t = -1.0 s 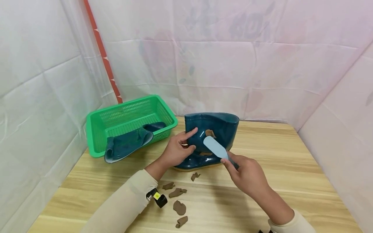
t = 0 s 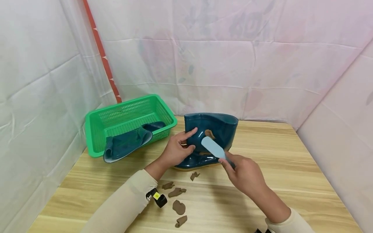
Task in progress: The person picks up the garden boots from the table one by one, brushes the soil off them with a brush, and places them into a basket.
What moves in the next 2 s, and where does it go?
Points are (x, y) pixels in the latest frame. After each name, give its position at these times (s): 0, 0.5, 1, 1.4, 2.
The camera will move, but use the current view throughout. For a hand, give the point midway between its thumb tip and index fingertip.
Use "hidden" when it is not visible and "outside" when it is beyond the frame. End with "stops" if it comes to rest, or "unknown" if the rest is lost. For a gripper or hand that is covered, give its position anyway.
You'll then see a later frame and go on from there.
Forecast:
light blue scrub brush: (218, 152) (216, 153) (218, 152) (217, 154) (227, 142)
right hand: (226, 156) (225, 157) (227, 156) (226, 157) (232, 152)

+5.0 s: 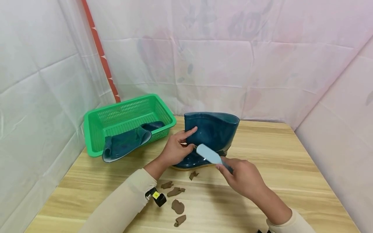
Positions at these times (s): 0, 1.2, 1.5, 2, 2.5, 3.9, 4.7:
light blue scrub brush: (214, 158) (222, 162) (224, 162) (222, 158) (215, 159) (212, 165) (212, 161)
right hand: (221, 162) (228, 168) (230, 168) (229, 163) (222, 164) (217, 171) (218, 167)

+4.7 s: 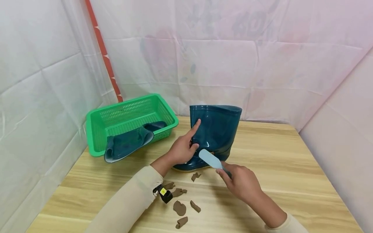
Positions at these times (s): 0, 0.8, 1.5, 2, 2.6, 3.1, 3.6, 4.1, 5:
dark teal rubber boot: (212, 137) (211, 137) (211, 138) (211, 137) (211, 137) (211, 137) (212, 136) (202, 130) (205, 131)
light blue scrub brush: (215, 162) (212, 166) (210, 166) (217, 166) (224, 164) (221, 161) (225, 165) (227, 163) (218, 165)
left hand: (203, 132) (203, 133) (203, 133) (203, 133) (203, 133) (202, 133) (204, 131) (204, 125) (209, 124)
right hand: (220, 168) (219, 171) (219, 170) (225, 171) (230, 170) (227, 167) (232, 170) (234, 168) (224, 169)

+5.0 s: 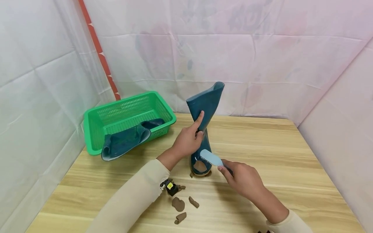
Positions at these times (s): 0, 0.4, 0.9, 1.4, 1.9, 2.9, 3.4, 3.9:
light blue scrub brush: (216, 161) (212, 165) (215, 159) (212, 170) (212, 169) (211, 180) (216, 170) (218, 170)
right hand: (223, 165) (219, 169) (221, 165) (219, 174) (218, 174) (218, 183) (222, 174) (224, 174)

